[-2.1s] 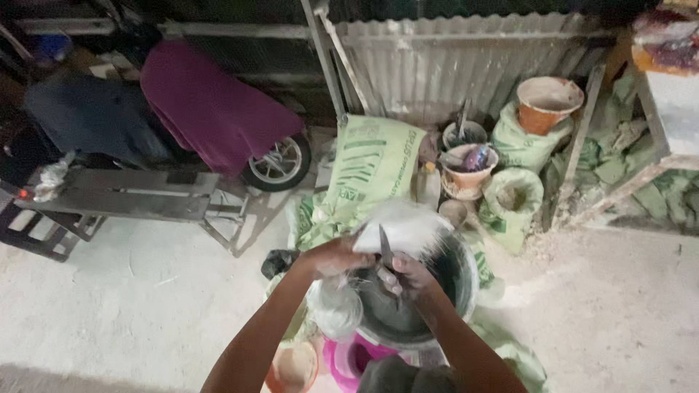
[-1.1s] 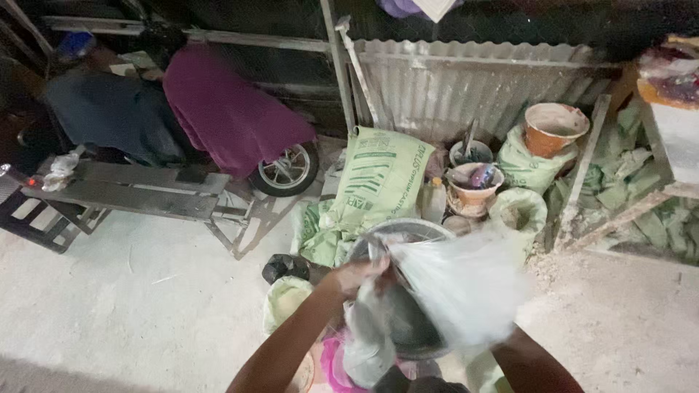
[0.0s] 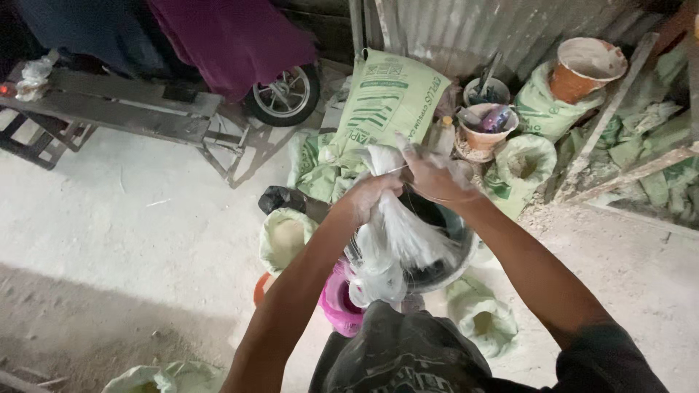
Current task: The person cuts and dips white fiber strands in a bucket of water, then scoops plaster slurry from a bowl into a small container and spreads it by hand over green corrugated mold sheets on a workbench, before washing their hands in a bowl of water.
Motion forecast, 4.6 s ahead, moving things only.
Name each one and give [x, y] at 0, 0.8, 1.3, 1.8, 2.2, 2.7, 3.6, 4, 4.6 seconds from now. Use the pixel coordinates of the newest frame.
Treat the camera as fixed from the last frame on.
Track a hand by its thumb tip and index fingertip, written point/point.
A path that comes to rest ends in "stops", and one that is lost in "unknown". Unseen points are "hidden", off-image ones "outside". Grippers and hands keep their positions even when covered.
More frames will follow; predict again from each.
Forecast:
bundle of white fiber strands: [393, 224] [390, 227] [374, 209] [383, 176] [405, 148] [413, 218] [370, 230] [370, 216] [369, 221]
metal scissors: hidden hidden hidden [392, 60] [435, 78] [466, 91] [435, 242] [444, 226] [444, 229]
left hand: [398, 176]/[399, 179] [391, 191]/[388, 204] [383, 194]/[369, 188] [314, 143]/[335, 131] [357, 172]/[423, 180] [413, 246]/[417, 256] [369, 253]/[361, 251] [371, 237]/[365, 236] [366, 219]/[360, 220]
right hand: [403, 170]/[398, 135] [393, 206]/[390, 186] [400, 191]/[420, 150] [372, 132]/[378, 85] outside [445, 117]/[476, 92] [423, 245]/[454, 233] [430, 228]/[462, 219] [444, 228]/[428, 227]

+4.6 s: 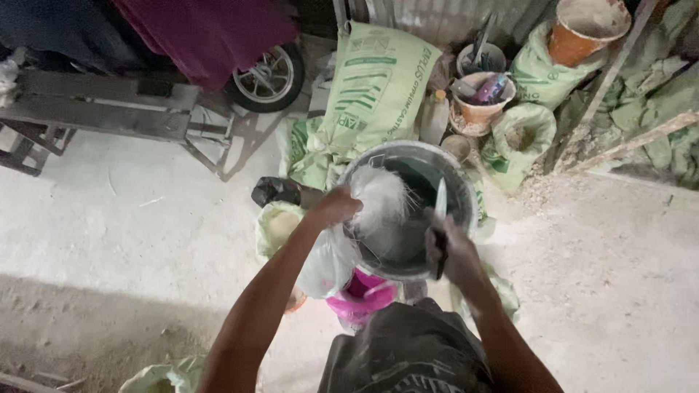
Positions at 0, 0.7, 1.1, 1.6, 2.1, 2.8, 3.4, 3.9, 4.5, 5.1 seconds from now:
bundle of white fiber strands: [363, 213] [388, 169] [408, 171] [361, 186] [374, 183] [404, 197] [382, 202] [381, 208] [375, 213] [367, 219]
metal scissors: [440, 218] [388, 177] [372, 183] [392, 225] [374, 183] [351, 173] [350, 111] [359, 125] hidden hidden
left hand: [359, 211]/[353, 213] [337, 220]/[351, 192] [366, 211]/[374, 170] [367, 184]/[360, 177] [358, 199]/[364, 189] [348, 206]/[377, 203] [395, 167]/[385, 128] [382, 151]/[381, 159] [385, 166]/[383, 171] [371, 174]/[360, 169]
right hand: [440, 218]/[423, 216] [404, 180]/[366, 183] [386, 185]/[385, 190] [412, 236]/[376, 200] [383, 193]/[354, 186] [416, 204]/[400, 174] [377, 145]/[371, 128] [385, 142]/[386, 105] [370, 171]/[368, 161] [398, 153]/[411, 146]

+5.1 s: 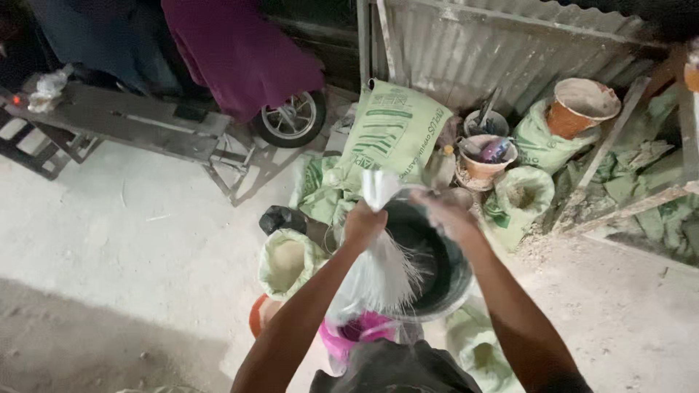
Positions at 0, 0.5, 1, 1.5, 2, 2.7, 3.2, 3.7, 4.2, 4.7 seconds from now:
bundle of white fiber strands: [377, 251] [393, 219] [389, 189] [404, 194] [421, 195] [410, 201] [417, 213] [388, 233] [375, 224] [388, 232]
metal scissors: hidden [435, 189] [422, 142] [399, 62] [465, 37] hidden hidden hidden [439, 251] [468, 305]
left hand: [385, 209]/[375, 203] [388, 211]/[381, 187] [409, 205]/[384, 164] [377, 140]/[413, 143] [427, 241]/[429, 215] [355, 119]/[405, 138] [423, 222]/[437, 195] [401, 248]/[399, 246] [365, 237]/[362, 229] [360, 230]/[358, 224]
right hand: [413, 192]/[424, 188] [401, 210]/[431, 171] [386, 169]/[415, 156] [406, 131]/[401, 114] [439, 93]/[457, 77] [399, 132]/[386, 107] [430, 111]/[438, 103] [453, 152]/[451, 151] [443, 219]/[426, 230] [465, 291]/[457, 306]

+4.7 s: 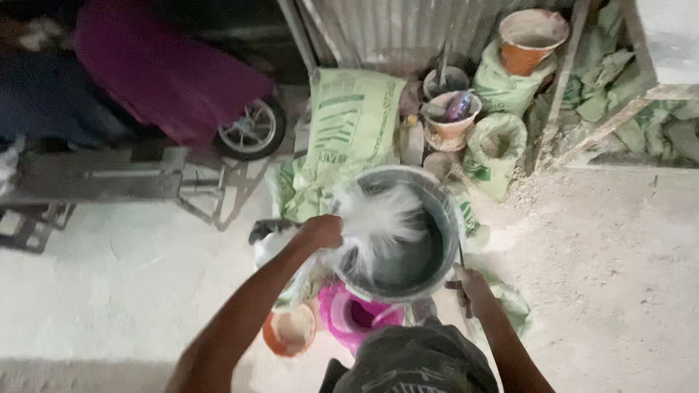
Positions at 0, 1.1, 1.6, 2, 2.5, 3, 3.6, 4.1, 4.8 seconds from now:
bundle of white fiber strands: [366, 224] [397, 208] [390, 238] [396, 244] [390, 235] [372, 229] [342, 194] [341, 206] [350, 229]
metal scissors: [461, 273] [376, 207] [372, 240] [363, 246] [371, 230] [337, 164] [303, 140] [298, 134] [330, 160]
left hand: [337, 230]/[334, 224] [348, 240]/[349, 219] [349, 274]/[359, 276] [349, 274]/[355, 278] [355, 265]/[360, 269] [379, 192]/[372, 193] [353, 173]/[347, 135] [349, 176]/[350, 148] [357, 180]/[362, 188]
right hand: [454, 260]/[451, 277] [392, 221]/[362, 205] [390, 247]/[368, 244] [382, 251]/[365, 253] [385, 232]/[373, 229] [378, 190]/[373, 173] [343, 166]/[331, 141] [342, 156]/[318, 132] [362, 162]/[359, 145]

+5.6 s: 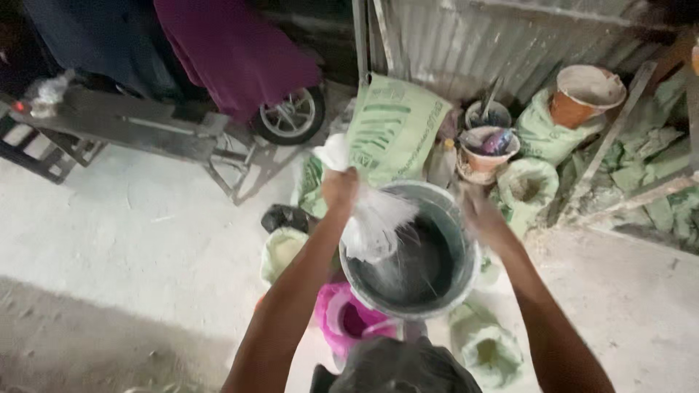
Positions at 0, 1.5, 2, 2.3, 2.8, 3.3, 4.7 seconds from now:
bundle of white fiber strands: [360, 202] [366, 198] [375, 199] [371, 199] [368, 224] [385, 228] [386, 241]
metal scissors: [464, 196] hidden hidden hidden [447, 195] [466, 225] hidden
left hand: [353, 160]/[348, 171] [342, 156]/[328, 164] [360, 158]/[343, 159] [377, 161]/[360, 156] [411, 222]/[401, 212] [402, 272]/[394, 239] [397, 259]/[396, 264]
right hand: [462, 192]/[460, 197] [380, 268]/[385, 265] [400, 281]/[413, 273] [437, 246]/[450, 254] [410, 200]/[420, 197] [433, 220]/[438, 221] [401, 257]/[408, 246]

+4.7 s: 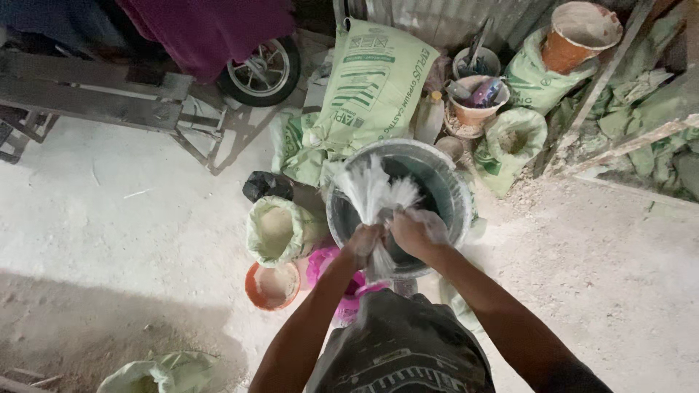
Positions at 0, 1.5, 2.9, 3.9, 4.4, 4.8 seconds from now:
bundle of white fiber strands: [375, 207] [350, 202] [394, 212] [416, 174] [410, 126] [399, 131]
metal scissors: hidden [449, 230] [406, 173] [426, 215] [455, 143] [420, 59]
left hand: [387, 225]/[387, 230] [342, 224]/[335, 235] [385, 251]/[360, 203] [402, 150]/[398, 148] [432, 146]/[411, 68] [441, 115]/[420, 127]
right hand: [392, 223]/[398, 211] [431, 232]/[444, 216] [418, 188]/[417, 173] [444, 220]/[453, 185] [432, 113]/[424, 123] [444, 74]/[419, 17]

